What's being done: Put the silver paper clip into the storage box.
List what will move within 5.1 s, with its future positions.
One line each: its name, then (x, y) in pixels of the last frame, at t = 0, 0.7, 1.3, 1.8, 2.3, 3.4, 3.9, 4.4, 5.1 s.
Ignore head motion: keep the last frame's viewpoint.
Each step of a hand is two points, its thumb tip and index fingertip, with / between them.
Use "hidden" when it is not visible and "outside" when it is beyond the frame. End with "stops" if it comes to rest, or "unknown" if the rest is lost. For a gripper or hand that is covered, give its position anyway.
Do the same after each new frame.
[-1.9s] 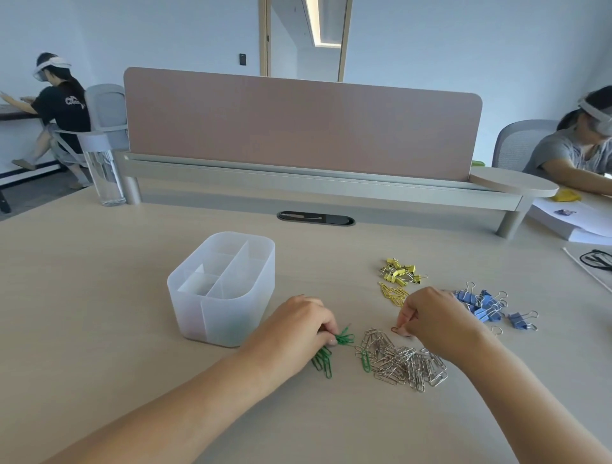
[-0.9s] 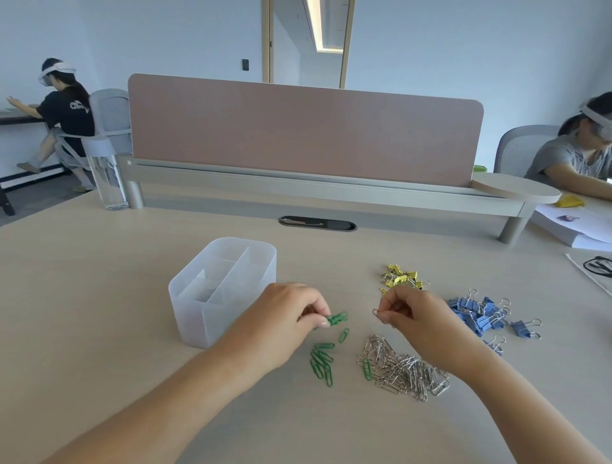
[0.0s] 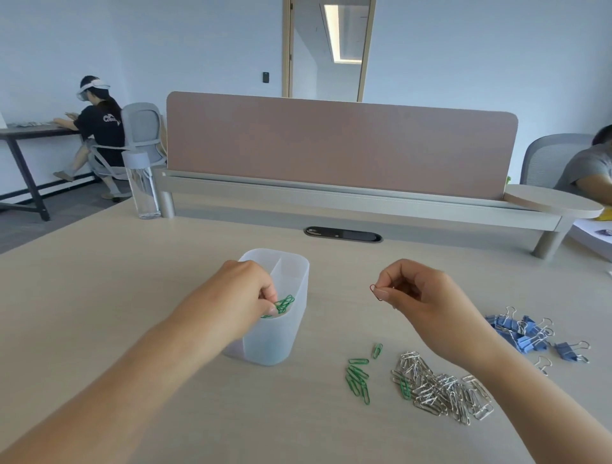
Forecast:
bunch of green paper clips: (283, 304) (271, 307) hidden hidden hidden hidden hidden hidden hidden
red paper clip: (374, 289) (287, 265) hidden hidden hidden hidden hidden hidden hidden
bunch of green paper clips: (358, 379) (358, 379) (358, 379) (358, 379) (357, 380) (375, 379) (359, 372) (379, 385) (372, 385)
small bunch of green paper clips: (404, 388) (404, 388) (404, 388) (404, 388) (398, 389) (378, 352) (378, 362) (386, 348) (381, 367)
left hand: (274, 309)/(275, 310) (261, 299)/(267, 304) (243, 266)/(242, 264) (348, 337)/(358, 336) (349, 382)/(363, 361) (375, 370)/(377, 370) (355, 365)/(358, 366) (380, 389)/(389, 376) (370, 385)/(375, 377)
right hand: (373, 287)/(380, 296) (287, 261)/(291, 268) (265, 277)/(255, 275) (390, 352)/(381, 353) (397, 388)/(394, 379) (377, 349)/(371, 347) (381, 354)/(380, 354) (388, 343)/(386, 341) (381, 358)/(379, 359)

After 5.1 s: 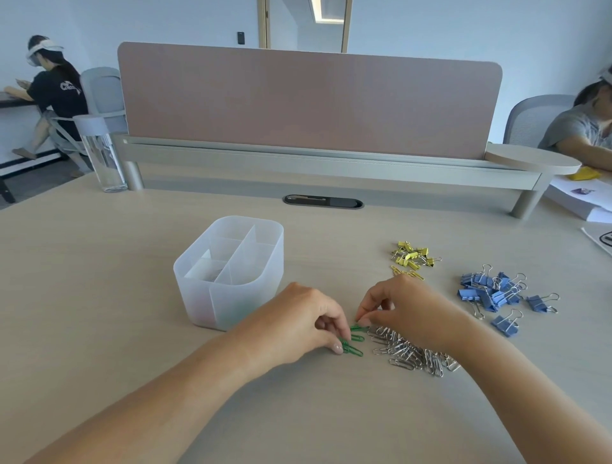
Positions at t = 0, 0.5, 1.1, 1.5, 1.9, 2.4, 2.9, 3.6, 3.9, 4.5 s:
bunch of green paper clips: (349, 346) (352, 352) (325, 337) (325, 336) (325, 337) (327, 327) (323, 322) (329, 313) (325, 279) (244, 265)
small bunch of green paper clips: (359, 328) (354, 331) (348, 334) (350, 338) (344, 337) (343, 321) (335, 322) (348, 310) (349, 293) (256, 249)
left hand: (347, 346)/(351, 338) (354, 350)/(356, 345) (321, 328)/(323, 328) (323, 321)/(323, 323) (321, 321)/(321, 324) (319, 311)/(324, 314) (316, 308)/(321, 307) (324, 304)/(324, 306) (319, 275)/(319, 282) (244, 263)/(243, 265)
right hand: (358, 319)/(357, 320) (353, 328)/(350, 323) (343, 343)/(349, 329) (345, 345)/(350, 332) (346, 322)/(342, 324) (346, 310)/(337, 302) (341, 319)/(337, 317) (346, 313)/(350, 317) (349, 297)/(347, 299) (262, 252)/(265, 254)

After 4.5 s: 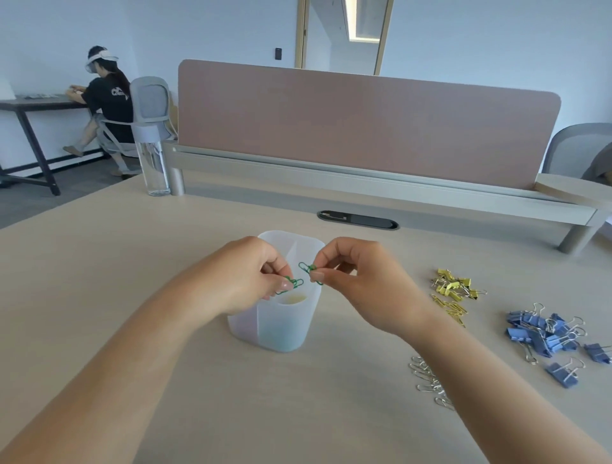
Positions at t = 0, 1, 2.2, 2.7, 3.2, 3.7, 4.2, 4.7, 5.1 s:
bunch of silver paper clips: (430, 381) (430, 381) (468, 391) (446, 372) (442, 370) (444, 365) (419, 348) (413, 338) (416, 318)
left hand: (292, 281)/(292, 284) (285, 251)/(305, 244) (463, 420)/(437, 374) (423, 367)/(434, 349) (438, 385)/(403, 323) (441, 373)/(422, 350) (409, 345)/(392, 339) (403, 336)/(390, 333) (407, 316)/(399, 325)
right hand: (313, 273)/(317, 276) (338, 270)/(321, 264) (499, 420)/(483, 379) (449, 389)/(451, 355) (464, 405)/(438, 336) (446, 388)/(430, 345) (434, 353)/(430, 348) (442, 355)/(429, 350) (451, 344)/(437, 343)

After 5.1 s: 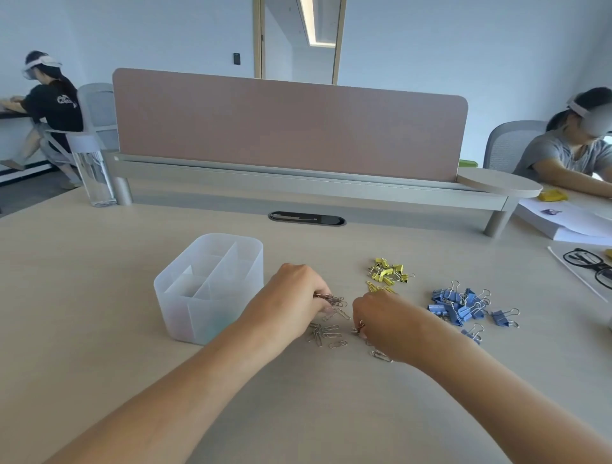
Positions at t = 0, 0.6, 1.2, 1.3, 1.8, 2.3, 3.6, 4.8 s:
bunch of silver paper clips: (334, 300) (317, 290) (207, 246) (207, 252) hidden hidden hidden hidden
bunch of silver paper clips: (359, 328) (367, 312) (278, 261) (275, 261) (273, 259) (225, 240) hidden hidden
left hand: (331, 301)/(324, 310) (314, 297)/(312, 298) (206, 254)/(201, 253) (200, 261)/(197, 259) (191, 270)/(204, 268) (201, 266)/(206, 257) (300, 253)/(303, 223) (328, 306)/(335, 304)
right hand: (375, 322)/(365, 323) (363, 311)/(360, 316) (276, 254)/(275, 257) (271, 253)/(272, 256) (269, 250)/(270, 252) (222, 233)/(223, 235) (298, 275)/(297, 270) (360, 307)/(352, 305)

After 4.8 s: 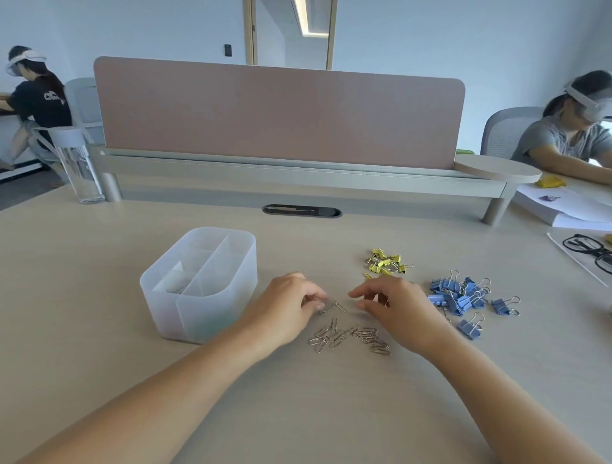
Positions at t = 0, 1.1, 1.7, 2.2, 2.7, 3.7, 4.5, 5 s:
small bunch of silver paper clips: (327, 336) (327, 336) (327, 336) (327, 336) (327, 336) (327, 336) (327, 336) (314, 337)
left hand: (325, 299)/(331, 297) (335, 317)/(328, 314) (316, 299)/(318, 300) (273, 310)/(302, 315) (310, 328)/(307, 324) (325, 298)/(326, 299) (311, 313)/(315, 313) (331, 348)/(326, 326)
right hand: (357, 299)/(350, 297) (347, 318)/(348, 319) (364, 315)/(366, 313) (386, 324)/(381, 326) (370, 329)/(368, 329) (356, 321)/(355, 319) (370, 328)/(364, 326) (364, 352)/(359, 331)

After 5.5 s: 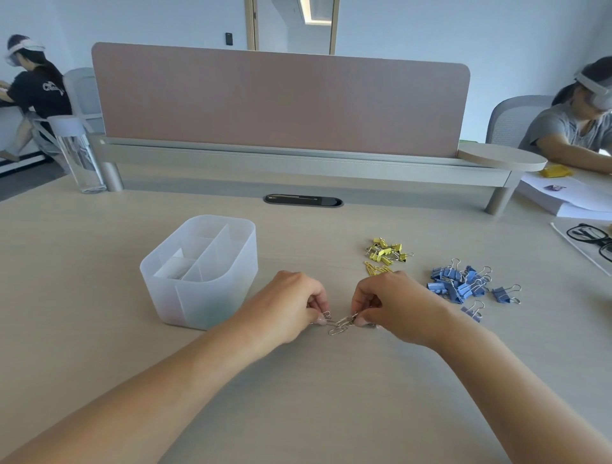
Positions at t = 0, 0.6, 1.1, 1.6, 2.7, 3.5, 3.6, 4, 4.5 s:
small bunch of silver paper clips: (325, 319) (331, 319) (318, 296) (210, 223) hidden hidden hidden hidden hidden
small bunch of silver paper clips: (347, 322) (356, 320) (350, 312) (325, 247) (192, 237) hidden hidden hidden hidden
left hand: (322, 317)/(327, 316) (314, 307)/(325, 307) (304, 285)/(318, 288) (203, 219)/(205, 222) (179, 243)/(172, 221) (256, 234)/(257, 219) (279, 265)/(283, 254) (277, 316)/(282, 319) (309, 316)/(302, 311)
right hand: (359, 317)/(355, 314) (358, 311)/(354, 313) (365, 301)/(354, 308) (320, 242)/(324, 247) (190, 233)/(186, 234) (269, 244)/(266, 239) (296, 272)/(290, 269) (349, 314)/(346, 310) (354, 329)/(355, 322)

